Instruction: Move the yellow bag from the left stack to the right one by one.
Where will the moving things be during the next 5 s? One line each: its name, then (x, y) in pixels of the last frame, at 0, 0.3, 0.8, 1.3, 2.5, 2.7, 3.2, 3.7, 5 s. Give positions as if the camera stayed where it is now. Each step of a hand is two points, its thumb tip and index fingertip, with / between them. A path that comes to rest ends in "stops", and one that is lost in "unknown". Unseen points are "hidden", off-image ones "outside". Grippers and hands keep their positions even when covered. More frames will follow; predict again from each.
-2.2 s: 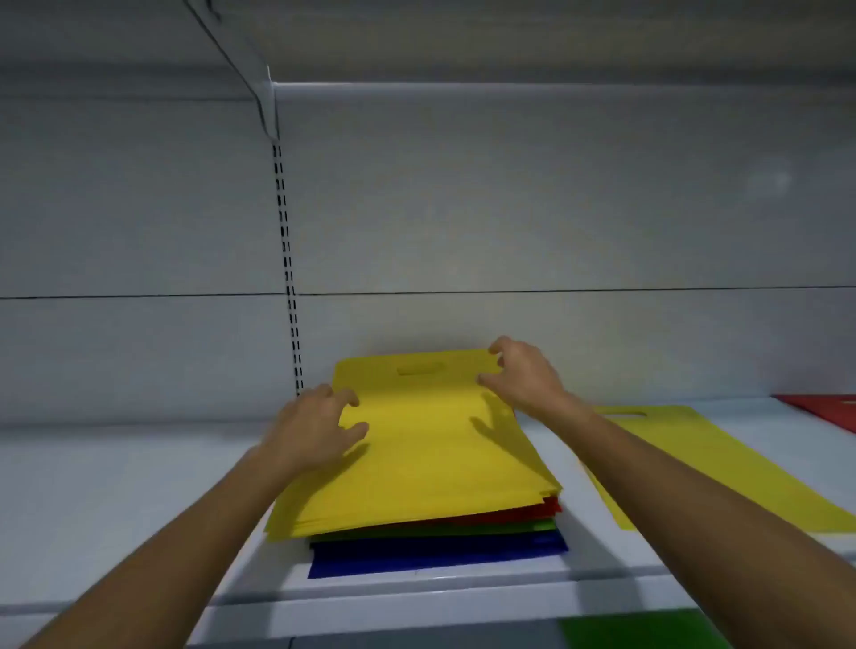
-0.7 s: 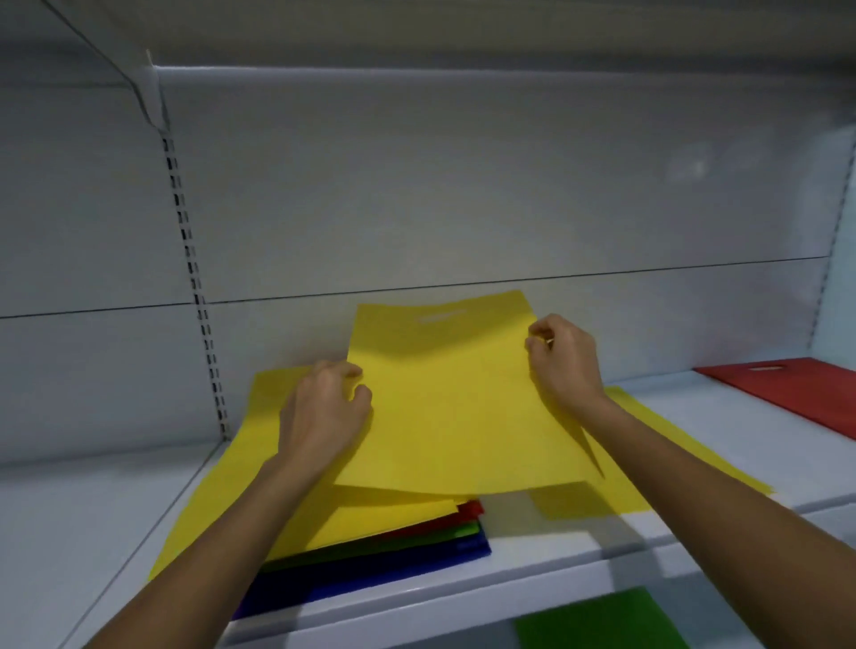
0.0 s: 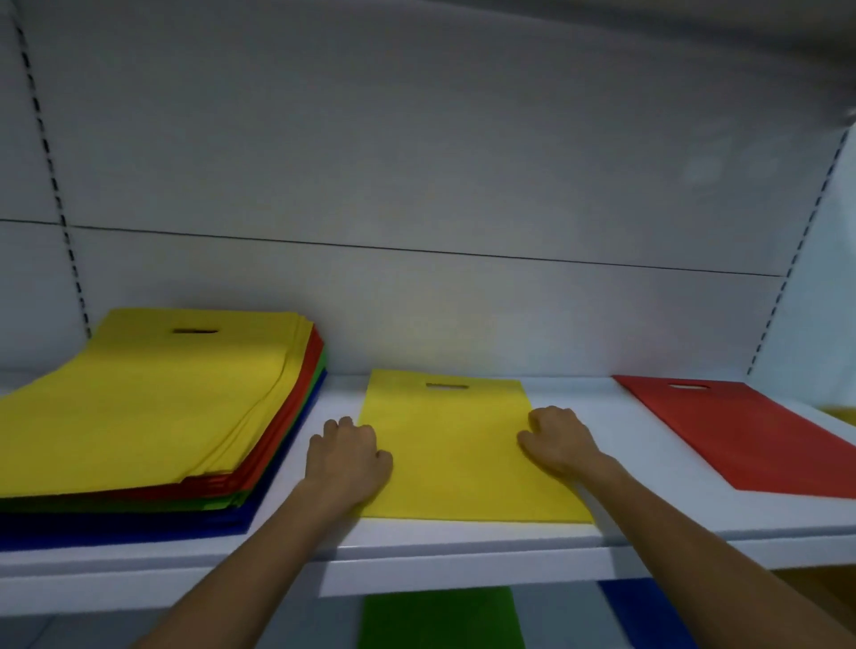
yellow bag: (150, 395) (150, 395) (150, 395) (150, 395) (325, 377) (412, 376) (454, 442) (453, 440) (483, 471)
yellow bag: hidden hidden hidden hidden (147, 405) (147, 405) (147, 405) (147, 405) (215, 408)
left hand: (379, 444)/(363, 448) (382, 437)/(373, 433) (361, 382)/(358, 368) (83, 371)/(74, 342) (213, 359)/(210, 318) (324, 371)/(315, 345) (399, 441)/(372, 437) (390, 430)/(373, 408) (27, 380)/(59, 384)
right hand: (522, 430)/(535, 435) (532, 424)/(535, 418) (512, 380)/(515, 371) (306, 337)/(315, 335) (399, 322)/(403, 320) (479, 331)/(492, 310) (505, 416)/(525, 407) (506, 411)/(521, 409) (258, 379)/(270, 385)

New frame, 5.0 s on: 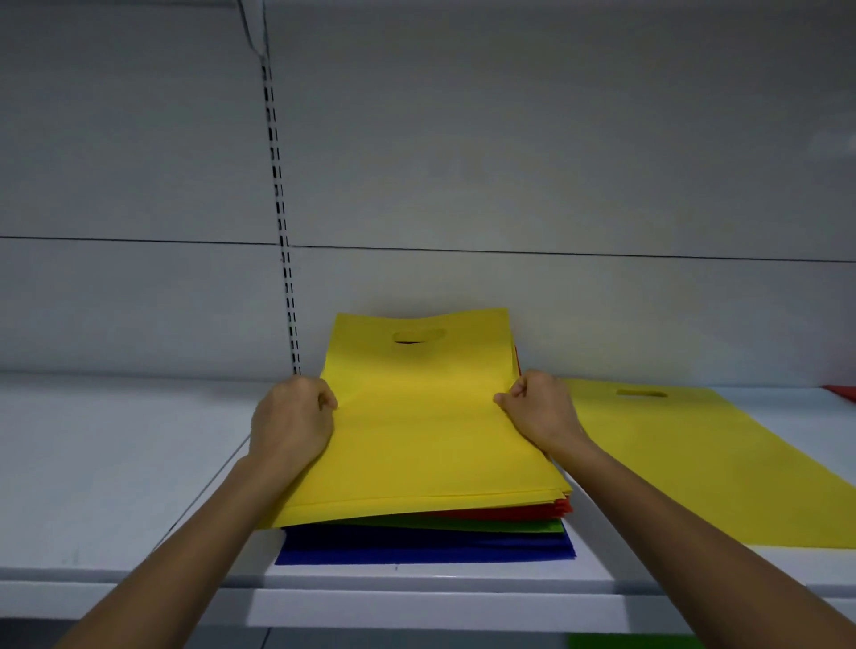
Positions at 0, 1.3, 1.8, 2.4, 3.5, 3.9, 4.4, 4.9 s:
yellow bag: (421, 418) (693, 440) (686, 457) (699, 456) stops
yellow bag: hidden (456, 414) (456, 414) (456, 414) (416, 416) (413, 411) (456, 399) (674, 394)
left hand: (316, 394)/(333, 397) (639, 423)/(611, 420) (632, 450)/(609, 445) (649, 411)/(619, 385) (332, 403)/(313, 398) (322, 394)/(306, 396) (358, 350)/(357, 351) (594, 358)/(566, 330)
right hand: (495, 392)/(513, 398) (784, 405)/(791, 400) (775, 437)/(770, 430) (745, 381)/(735, 365) (488, 393)/(532, 398) (498, 381)/(510, 378) (548, 332)/(550, 330) (729, 345)/(739, 310)

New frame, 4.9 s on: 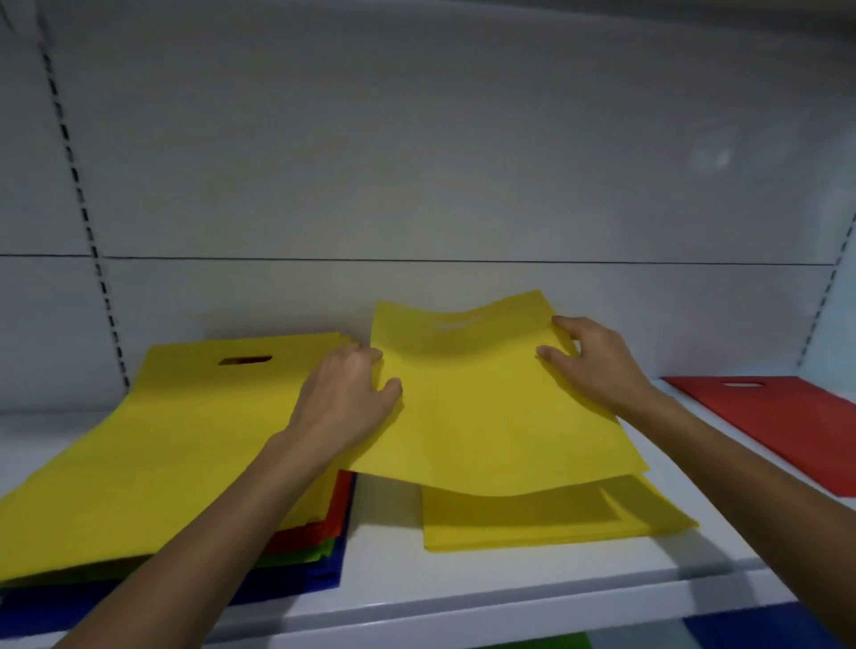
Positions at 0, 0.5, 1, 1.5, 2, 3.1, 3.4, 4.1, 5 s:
yellow bag: (475, 399) (530, 457) (531, 458) (531, 454) (531, 454) (531, 454) (531, 454) hidden hidden
yellow bag: (201, 442) (201, 442) (201, 442) (201, 442) (201, 442) (226, 427) (305, 424) (531, 460) (531, 466)
left hand: (397, 367)/(379, 339) (453, 451)/(435, 443) (466, 456)/(442, 446) (421, 410)/(408, 385) (151, 412)/(142, 390) (119, 424)/(122, 407) (192, 391)/(200, 368) (468, 459)/(442, 446) (464, 409)/(440, 388)
right hand: (538, 346)/(553, 311) (585, 419)/(587, 395) (597, 432)/(610, 443) (542, 370)/(535, 352) (360, 369)/(366, 360) (341, 389)/(348, 394) (404, 362)/(406, 358) (590, 415)/(595, 381) (601, 396)/(604, 379)

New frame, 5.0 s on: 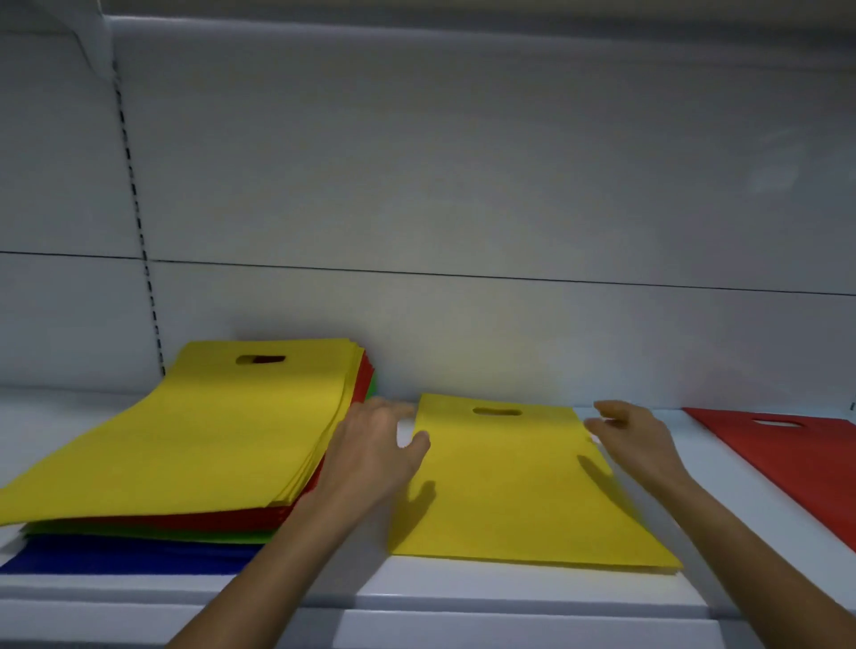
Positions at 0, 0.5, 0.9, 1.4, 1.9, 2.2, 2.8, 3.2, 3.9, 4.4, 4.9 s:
yellow bag: (217, 426) (217, 426) (202, 428) (197, 412) (422, 399) (512, 436) (506, 474) (506, 474) (500, 471) stops
yellow bag: hidden hidden hidden (215, 425) (215, 425) (215, 425) (215, 425) (215, 425) (215, 425) (234, 434) (232, 430)
left hand: (429, 418)/(415, 396) (147, 406)/(155, 387) (104, 425)/(97, 409) (94, 374)/(100, 364) (329, 378)/(332, 350) (420, 418)/(412, 397) (423, 469)/(408, 474) (427, 473)/(415, 467) (325, 386)/(328, 364) (123, 418)/(123, 414) (115, 403)/(102, 406)
right hand: (585, 419)/(593, 402) (355, 377)/(360, 384) (298, 409)/(322, 414) (323, 370)/(328, 357) (521, 359)/(524, 346) (590, 404)/(594, 381) (577, 452)/(586, 453) (583, 455)/(590, 455) (464, 365)/(474, 350) (324, 404)/(332, 406) (318, 408)/(319, 410)

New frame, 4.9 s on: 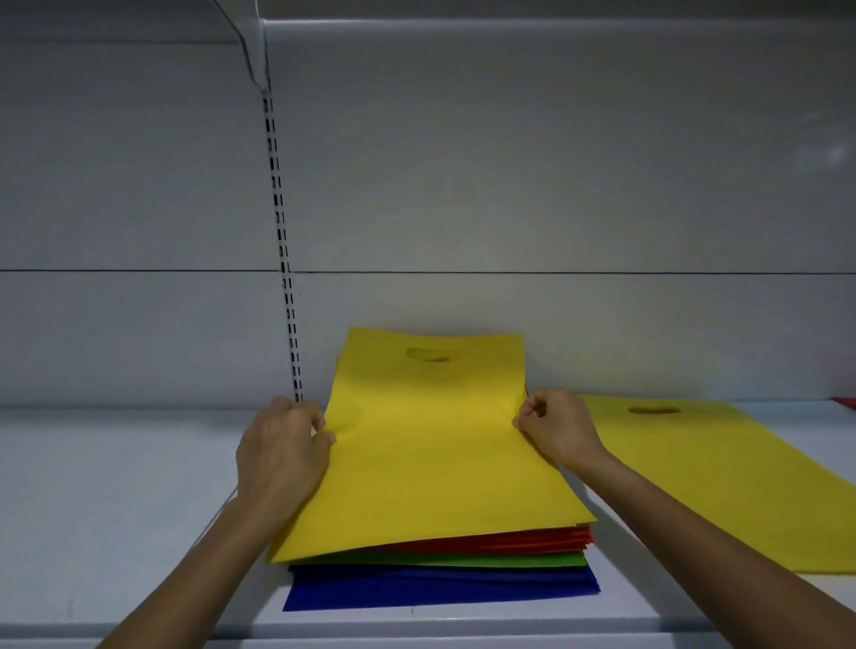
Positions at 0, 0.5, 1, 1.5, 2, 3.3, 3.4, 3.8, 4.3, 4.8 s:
yellow bag: (428, 444) (535, 415) (733, 460) (726, 483) (724, 482) (707, 472) stops
yellow bag: hidden (374, 460) (374, 460) (374, 460) (374, 460) (434, 451) (432, 451) (436, 438) (638, 413) (719, 475)
left hand: (331, 423)/(320, 426) (436, 385)/(429, 362) (665, 430)/(633, 412) (662, 476)/(641, 486) (661, 472)/(629, 468) (336, 440)/(315, 425) (332, 437)/(313, 423) (330, 403)/(332, 388) (552, 378)/(541, 351) (659, 441)/(634, 431)
right hand: (511, 417)/(523, 420) (632, 358)/(631, 351) (795, 404)/(794, 389) (791, 453)/(788, 450) (786, 448)/(784, 453) (509, 414)/(535, 412) (509, 415)/(523, 393) (517, 377)/(518, 364) (722, 361)/(716, 333) (795, 420)/(776, 389)

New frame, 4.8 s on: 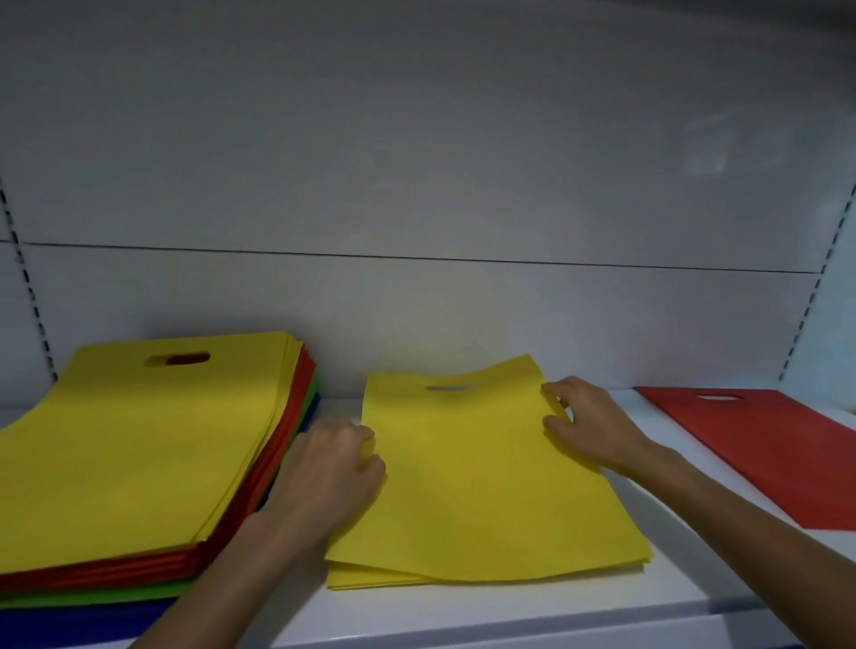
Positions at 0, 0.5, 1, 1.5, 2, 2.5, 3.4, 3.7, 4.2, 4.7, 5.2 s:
yellow bag: (131, 448) (131, 448) (131, 448) (131, 448) (180, 455) (186, 453) (400, 413) (467, 434) (464, 478) stops
left hand: (378, 440)/(371, 428) (376, 465)/(367, 454) (389, 464)/(383, 440) (272, 391)/(277, 364) outside outside (283, 379)/(279, 342) (369, 419)/(359, 391) (382, 474)/(365, 471) (390, 467)/(373, 446) (192, 401)/(196, 362)
right hand: (545, 413)/(541, 381) (541, 443)/(544, 435) (545, 437)/(551, 436) (432, 368)/(435, 349) (256, 390)/(287, 394) (252, 405)/(275, 390) (473, 350)/(484, 309) (543, 378)/(550, 337) (542, 440)/(550, 424) (538, 427)/(543, 407) (380, 355)/(390, 333)

